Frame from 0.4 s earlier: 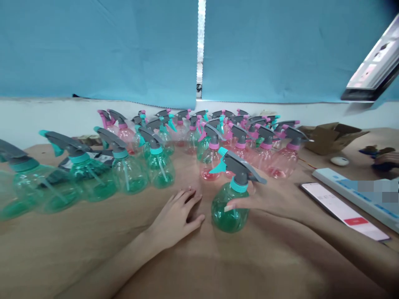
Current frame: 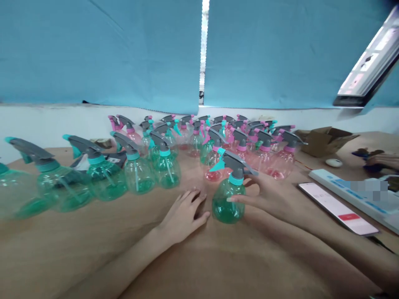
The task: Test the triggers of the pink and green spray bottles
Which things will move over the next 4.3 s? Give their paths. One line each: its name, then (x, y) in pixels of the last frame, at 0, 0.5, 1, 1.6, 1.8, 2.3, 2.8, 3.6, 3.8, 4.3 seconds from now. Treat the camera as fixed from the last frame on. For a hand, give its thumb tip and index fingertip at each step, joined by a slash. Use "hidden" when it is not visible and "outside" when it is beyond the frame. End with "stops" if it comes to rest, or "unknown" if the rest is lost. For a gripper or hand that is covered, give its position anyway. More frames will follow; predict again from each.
green spray bottle: (231, 193) (197, 175) (192, 163) stops
pink spray bottle: (214, 158) (214, 158) (214, 158) (214, 158) (214, 158) (217, 159) (240, 193) (264, 213) (255, 205) (246, 181)
left hand: (208, 214)/(206, 197) (184, 219)/(187, 205) (184, 220)/(187, 205) (184, 218)/(187, 203) (184, 216)/(187, 203) (194, 207)/(198, 198) (240, 210)/(225, 179) (267, 240)/(250, 193) (249, 235)/(238, 192) (223, 223)/(220, 196)
right hand: (231, 196)/(233, 182) (195, 177)/(201, 164) (190, 163)/(194, 151) (219, 169)/(216, 163) (222, 163)/(226, 153) (213, 162)/(219, 153) (237, 199)/(234, 178) (245, 193)/(238, 180) (247, 186)/(245, 182) (241, 172)/(243, 172)

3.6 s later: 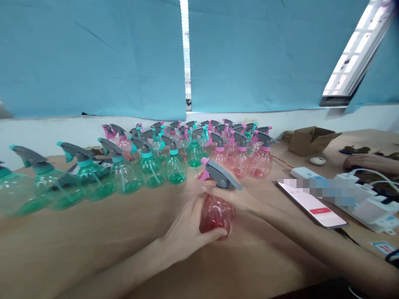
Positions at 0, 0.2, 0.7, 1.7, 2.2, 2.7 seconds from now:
pink spray bottle: (218, 205) (215, 200) (210, 178) (206, 175) (210, 181) (209, 181)
left hand: (226, 232)/(216, 190) (214, 229)/(209, 191) (198, 220)/(199, 195) (196, 216)/(199, 194) (195, 216)/(198, 194) (196, 217)/(199, 198)
right hand: (205, 189)/(201, 178) (212, 184)/(209, 180) (211, 172)/(212, 172) (203, 172)/(202, 171) (204, 181)/(205, 177) (206, 180)/(206, 178)

